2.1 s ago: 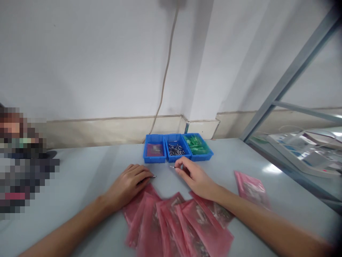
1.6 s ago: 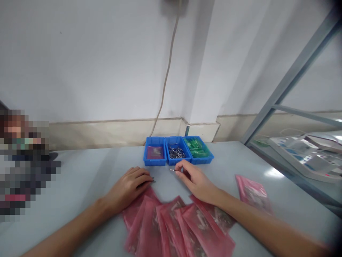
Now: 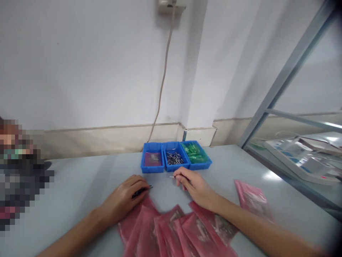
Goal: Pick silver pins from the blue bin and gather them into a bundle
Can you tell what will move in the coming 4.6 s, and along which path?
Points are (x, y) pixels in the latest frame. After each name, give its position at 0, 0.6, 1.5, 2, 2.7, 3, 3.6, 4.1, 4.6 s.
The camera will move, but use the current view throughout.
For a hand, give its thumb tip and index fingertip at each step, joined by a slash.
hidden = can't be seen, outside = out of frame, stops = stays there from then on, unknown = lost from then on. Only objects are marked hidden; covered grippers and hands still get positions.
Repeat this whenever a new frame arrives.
small bunch of silver pins: (175, 176) (178, 176) (178, 177) (178, 177) (176, 175) (175, 172) (175, 174) (178, 167) (176, 187)
right hand: (178, 175)/(174, 180) (176, 177)/(178, 179) (176, 177)/(179, 180) (175, 178)/(179, 180) (176, 173)/(176, 177) (177, 172)/(175, 178) (174, 177)/(178, 180) (178, 168)/(184, 176) (170, 188)/(166, 189)

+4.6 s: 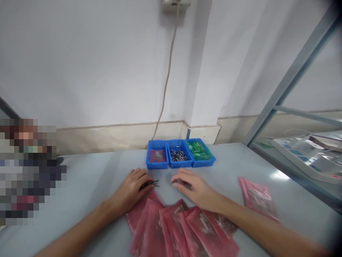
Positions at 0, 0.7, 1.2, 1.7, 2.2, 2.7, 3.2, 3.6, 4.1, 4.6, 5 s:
small bunch of silver pins: (181, 183) (166, 183) (171, 178) (174, 176) (178, 174) (179, 173) (181, 166) (182, 166) (176, 175) (178, 168) (179, 173)
right hand: (175, 183)/(171, 184) (172, 194)/(164, 189) (177, 179)/(173, 182) (181, 174)/(173, 177) (179, 175)/(177, 177) (179, 175)/(177, 175) (181, 168)/(183, 170) (182, 166)/(179, 169) (179, 176)/(179, 178) (180, 170)/(178, 175) (177, 174)/(182, 176)

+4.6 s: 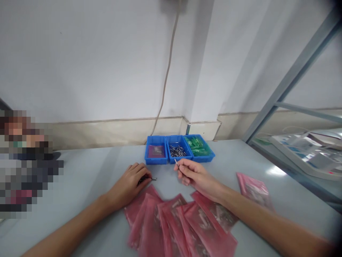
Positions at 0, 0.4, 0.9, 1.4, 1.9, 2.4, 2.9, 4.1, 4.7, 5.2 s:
small bunch of silver pins: (177, 163) (178, 168) (183, 161) (162, 182) (166, 174) (170, 177) (173, 178) (176, 171) (178, 172) (179, 173)
left hand: (150, 178)/(150, 180) (150, 178)/(149, 180) (150, 178)/(150, 180) (148, 181)/(159, 181) (150, 180)/(153, 179) (148, 176)/(150, 177) (146, 174)/(147, 175) (149, 175)/(148, 176) (149, 176)/(147, 178) (148, 176)/(147, 178)
right hand: (179, 165)/(176, 170) (176, 169)/(181, 171) (184, 156)/(182, 165) (168, 202)/(159, 191) (171, 184)/(166, 182) (174, 181)/(167, 181) (176, 177)/(171, 178) (183, 171)/(177, 174) (180, 172)/(180, 173) (178, 173)/(180, 176)

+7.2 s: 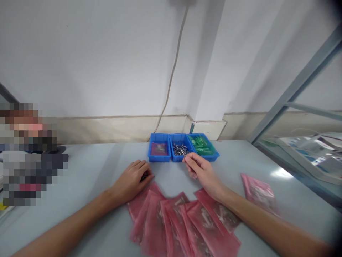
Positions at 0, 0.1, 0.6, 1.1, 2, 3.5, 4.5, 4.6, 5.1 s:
small bunch of silver pins: (184, 156) (184, 157) (180, 168) (162, 175) (160, 177) (164, 176) (175, 170) (175, 170) (174, 173)
left hand: (152, 174)/(149, 176) (152, 174)/(149, 177) (154, 176)/(151, 177) (153, 179)/(159, 180) (153, 177)/(157, 174) (152, 177)/(159, 179) (152, 176)/(151, 175) stops
right hand: (185, 157)/(184, 163) (186, 156)/(184, 161) (179, 170)/(172, 165) (171, 198)/(160, 183) (171, 198)/(159, 180) (173, 186)/(163, 181) (179, 176)/(171, 176) (179, 175)/(171, 176) (178, 174)/(174, 177)

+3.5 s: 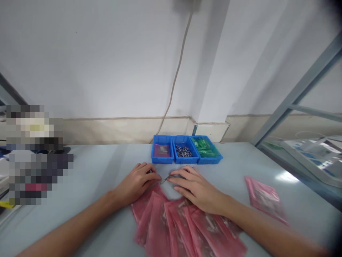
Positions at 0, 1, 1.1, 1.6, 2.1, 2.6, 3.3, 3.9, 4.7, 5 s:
small bunch of silver pins: (167, 178) (178, 172) (178, 172) (178, 175) (179, 175) (181, 174) (183, 168) (186, 166) stops
left hand: (155, 179)/(162, 180) (155, 177)/(154, 177) stops
right hand: (177, 188)/(167, 182) (182, 177)/(175, 178) (182, 177)/(175, 178) (181, 176)/(178, 179) (181, 175)/(180, 179) (183, 174)/(181, 178) (185, 171)/(180, 169) (186, 168)/(187, 172) (186, 167)/(184, 170) (186, 166)/(188, 173)

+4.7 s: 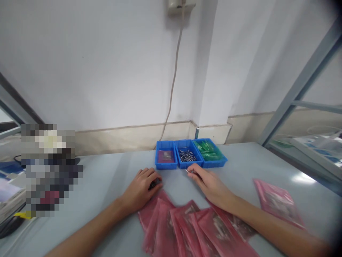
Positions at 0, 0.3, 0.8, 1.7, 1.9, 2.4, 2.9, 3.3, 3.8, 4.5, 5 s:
right hand: (190, 172)/(189, 175) (190, 171)/(193, 178) (192, 171)/(191, 173) (192, 170)/(191, 173) (193, 170)/(190, 172) (192, 170)/(196, 172) (192, 169)/(190, 172) (189, 173)/(194, 176) (190, 170)/(190, 172) (191, 171)/(186, 173) (189, 172)/(192, 177)

